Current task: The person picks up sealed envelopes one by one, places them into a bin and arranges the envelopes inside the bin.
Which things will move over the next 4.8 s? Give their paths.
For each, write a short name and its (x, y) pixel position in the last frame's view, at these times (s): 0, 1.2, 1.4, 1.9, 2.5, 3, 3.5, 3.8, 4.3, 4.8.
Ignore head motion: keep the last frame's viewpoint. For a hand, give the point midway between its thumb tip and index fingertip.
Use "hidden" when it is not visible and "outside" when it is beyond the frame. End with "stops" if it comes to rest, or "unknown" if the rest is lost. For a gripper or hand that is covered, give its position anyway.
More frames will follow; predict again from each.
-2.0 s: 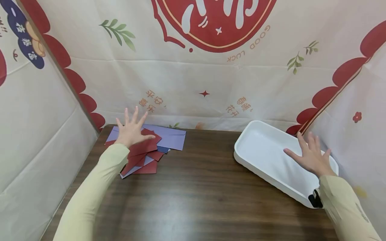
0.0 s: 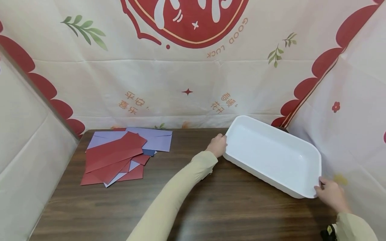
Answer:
white plastic bin: (273, 157) (246, 150) (237, 149) (218, 146) (208, 145) stops
left hand: (232, 142) (209, 153) (201, 155) (184, 158) (172, 159) (172, 159) (144, 142) (128, 147) (133, 157) (138, 156)
right hand: (323, 184) (296, 165) (287, 162) (267, 154) (253, 150) (253, 144) stops

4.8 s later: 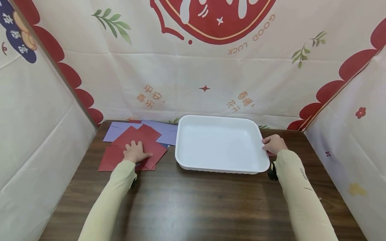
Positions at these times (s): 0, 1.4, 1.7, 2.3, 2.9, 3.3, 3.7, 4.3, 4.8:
red envelope: (140, 147) (141, 150) (141, 151) (140, 153) (125, 143) (117, 132) (124, 141) stops
red envelope: (113, 157) (113, 157) (113, 157) (111, 154) (122, 152) (127, 146) (128, 149) (133, 148) (133, 148)
lavender envelope: (163, 133) (163, 133) (163, 133) (165, 140) (165, 146) (158, 143) (160, 140) stops
lavender envelope: (118, 130) (118, 130) (118, 130) (121, 130) (122, 128) (123, 122) (120, 128) stops
blue envelope: (165, 145) (165, 145) (165, 145) (158, 154) stops
left hand: (152, 149) (153, 152) (153, 152) (152, 153) (145, 149) (136, 142) (138, 143) (137, 147) (133, 145)

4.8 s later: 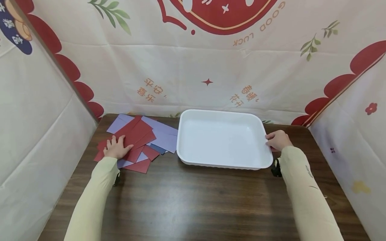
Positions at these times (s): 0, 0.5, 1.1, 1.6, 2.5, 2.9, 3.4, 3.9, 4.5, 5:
red envelope: (125, 137) (125, 137) (129, 147) (138, 153) (138, 148) (135, 139) (137, 150) (137, 150) (134, 144) (135, 144)
red envelope: (134, 143) (134, 143) (130, 155) (141, 164) (139, 163) (139, 163) (133, 141) (132, 141) (135, 158) (134, 154)
lavender envelope: (162, 135) (162, 135) (165, 164) (160, 180) stops
lavender envelope: (121, 123) (121, 123) (137, 125) (153, 132) stops
blue envelope: (157, 149) (157, 149) (147, 173) (141, 186) stops
left hand: (134, 140) (134, 135) (141, 144) (151, 147) (156, 138) (154, 131) (172, 154) (172, 153) (156, 137) (150, 139)

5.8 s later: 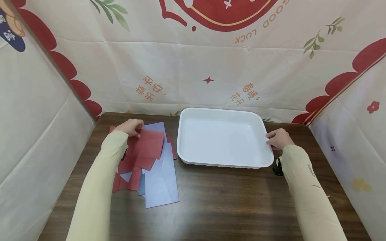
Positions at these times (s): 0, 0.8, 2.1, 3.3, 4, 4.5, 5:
red envelope: (135, 142) (140, 138) (211, 130) (213, 147) (212, 150) stops
left hand: (148, 133) (147, 123) (219, 118) (222, 135) (220, 138) (219, 141) (220, 141)

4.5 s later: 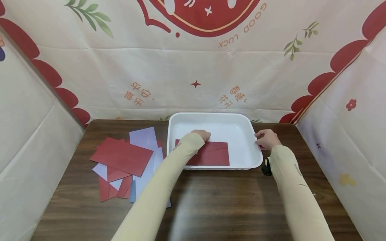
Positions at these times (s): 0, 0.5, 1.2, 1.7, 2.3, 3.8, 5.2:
red envelope: (122, 157) (122, 157) (122, 157) (119, 158) (125, 155) (127, 153) (128, 152)
lavender envelope: (148, 173) (148, 173) (148, 173) (148, 173) (148, 173) (132, 198) (94, 191)
lavender envelope: (144, 138) (144, 138) (144, 138) (144, 138) (144, 138) (148, 152) (139, 167)
blue envelope: (133, 191) (133, 191) (133, 191) (133, 191) (133, 191) (158, 185) (143, 192)
left hand: (208, 144) (210, 144) (172, 141) (137, 157) (139, 156) (140, 153) (144, 151)

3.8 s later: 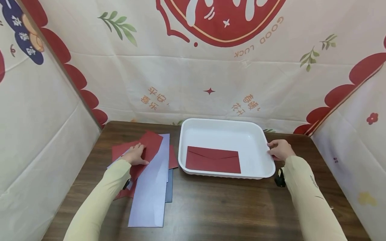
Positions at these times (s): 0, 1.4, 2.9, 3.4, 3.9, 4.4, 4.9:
red envelope: (144, 153) (146, 153) (148, 153) (151, 152) (151, 149) (147, 144) (144, 139)
lavender envelope: (148, 195) (111, 187) (108, 185) (107, 186) (125, 183) (124, 180) (121, 175)
lavender envelope: (162, 154) (152, 168) (154, 173) (155, 174) (156, 173) (155, 169) (152, 163)
blue envelope: (169, 187) (154, 192) (155, 188) stops
left hand: (152, 154) (157, 153) (159, 149) (160, 146) (159, 138) (153, 133) (151, 127)

